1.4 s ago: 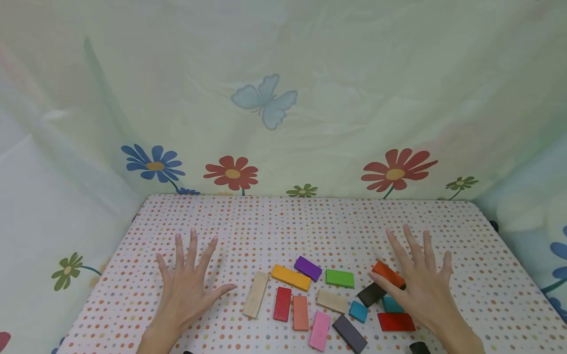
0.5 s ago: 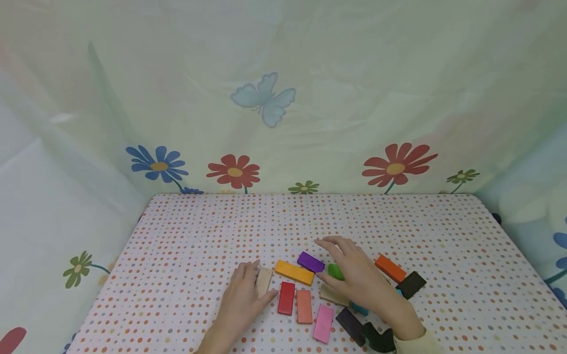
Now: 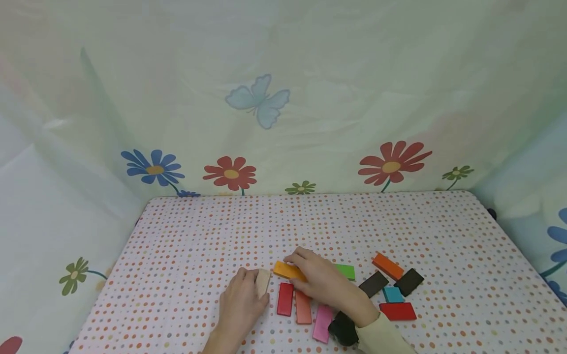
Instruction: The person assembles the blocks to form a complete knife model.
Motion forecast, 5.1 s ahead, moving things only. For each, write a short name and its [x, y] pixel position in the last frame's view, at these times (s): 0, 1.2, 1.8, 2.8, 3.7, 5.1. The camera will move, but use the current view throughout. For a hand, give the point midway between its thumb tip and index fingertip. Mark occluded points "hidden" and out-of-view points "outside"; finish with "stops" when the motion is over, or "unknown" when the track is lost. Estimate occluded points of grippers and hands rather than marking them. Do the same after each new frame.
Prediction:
long beige block: [261, 285] [254, 236] stops
long yellow block: [291, 272] [284, 270] [282, 270] [286, 237] stops
left hand: [276, 284] [265, 238] [270, 235] stops
right hand: [300, 271] [299, 274] [298, 273] [294, 241] [289, 235] [290, 231]

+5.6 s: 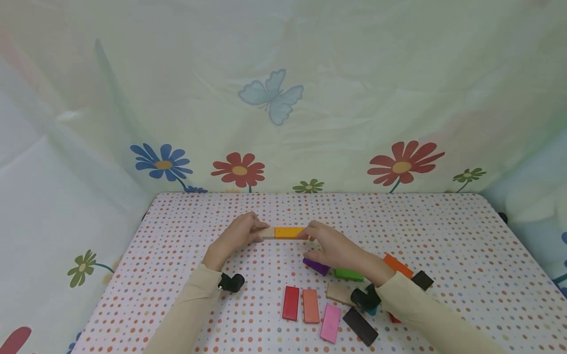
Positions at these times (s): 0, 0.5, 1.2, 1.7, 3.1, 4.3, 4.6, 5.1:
purple block: [316, 265] [316, 259] [316, 259] [324, 240] [318, 232] stops
right hand: [314, 249] [321, 261] [323, 263] [330, 242] [326, 232] [349, 235] [350, 262] [352, 272]

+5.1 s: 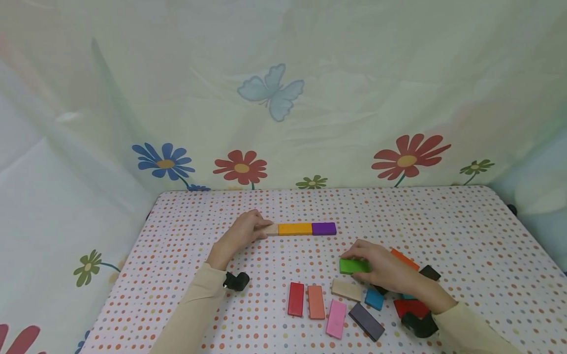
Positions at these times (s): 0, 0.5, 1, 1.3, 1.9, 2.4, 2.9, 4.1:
green block: [353, 265] [353, 266] [355, 263] [355, 250] [352, 230] [349, 228] stops
right hand: [357, 269] [357, 268] [358, 265] [360, 252] [358, 231] [357, 229] [353, 228] [350, 227]

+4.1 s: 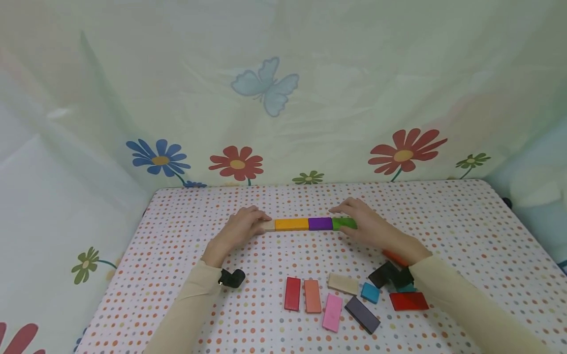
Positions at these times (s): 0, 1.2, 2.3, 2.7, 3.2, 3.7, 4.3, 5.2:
short beige block: [344, 284] [343, 283] [360, 251] [372, 231] [369, 225] [367, 224] [365, 225] [370, 224]
right hand: [347, 222] [345, 285] [363, 249] [377, 230] [375, 224] [372, 224] [370, 226] [345, 323]

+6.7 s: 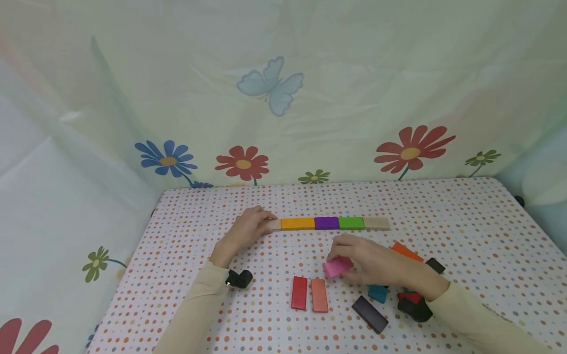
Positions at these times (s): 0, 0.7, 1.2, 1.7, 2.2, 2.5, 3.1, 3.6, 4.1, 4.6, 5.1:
pink block: [338, 266] [331, 229] [330, 233] [329, 233] [328, 234] [329, 234] [328, 234] [325, 233] [330, 233] stops
right hand: [347, 271] [341, 232] [340, 235] [338, 236] [339, 236] [341, 235] [339, 235] [338, 244] [329, 299] [329, 308] [330, 305]

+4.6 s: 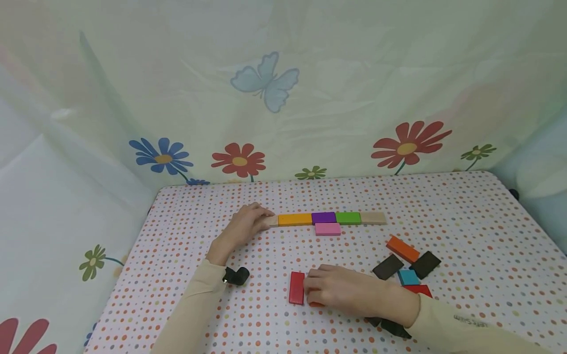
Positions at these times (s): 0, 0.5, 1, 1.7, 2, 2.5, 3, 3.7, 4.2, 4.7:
salmon orange block: [316, 301] [319, 300] [325, 285] [304, 226] stops
right hand: [326, 303] [327, 300] [336, 287] [311, 230] [309, 231] [310, 232] [310, 232] [311, 232] [327, 231] [340, 234]

